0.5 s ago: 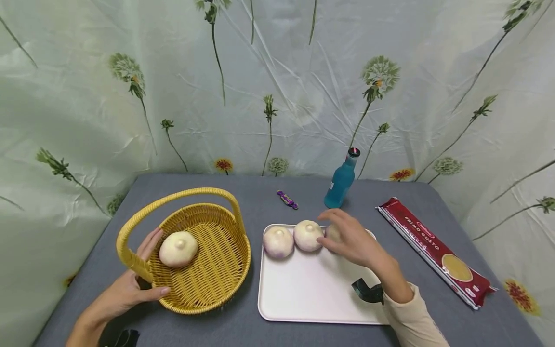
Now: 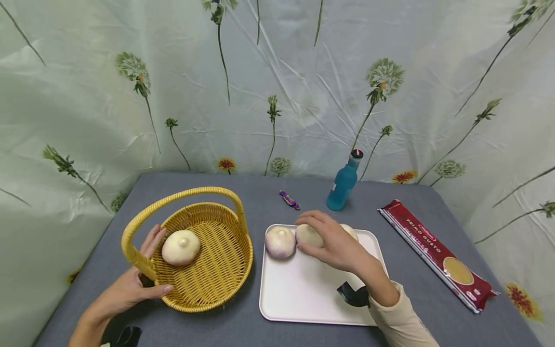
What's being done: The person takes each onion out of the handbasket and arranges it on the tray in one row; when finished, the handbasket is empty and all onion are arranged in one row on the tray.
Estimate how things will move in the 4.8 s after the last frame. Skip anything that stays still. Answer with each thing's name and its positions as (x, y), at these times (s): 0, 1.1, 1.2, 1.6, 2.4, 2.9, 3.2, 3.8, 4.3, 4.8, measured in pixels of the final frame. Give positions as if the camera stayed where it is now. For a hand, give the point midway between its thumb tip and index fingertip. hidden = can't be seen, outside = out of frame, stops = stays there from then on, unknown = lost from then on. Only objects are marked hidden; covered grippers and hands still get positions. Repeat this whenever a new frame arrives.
white and purple onion: (181, 248) (181, 248) (181, 248) (181, 248) (180, 249) (184, 255) (188, 257) (195, 262) (202, 262) (233, 263)
right hand: (294, 236) (215, 255) (207, 254) (186, 252) (176, 254) (177, 261) (182, 262) (182, 265) (190, 262) (224, 263)

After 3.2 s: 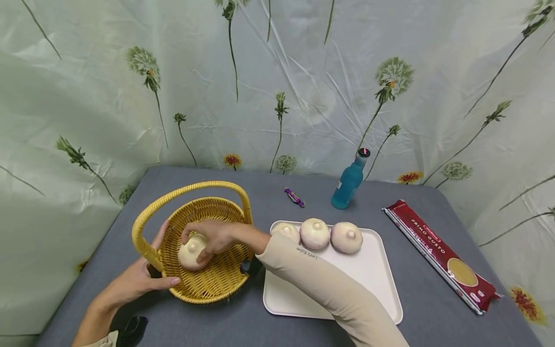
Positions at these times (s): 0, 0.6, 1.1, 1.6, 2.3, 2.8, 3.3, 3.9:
white and purple onion: (194, 251) (201, 255) (208, 255) (239, 257) (309, 236) (347, 237) (362, 240) (381, 239)
right hand: (188, 255) (189, 258) (197, 255) (231, 257) (303, 241) (341, 240) (356, 242) (375, 239)

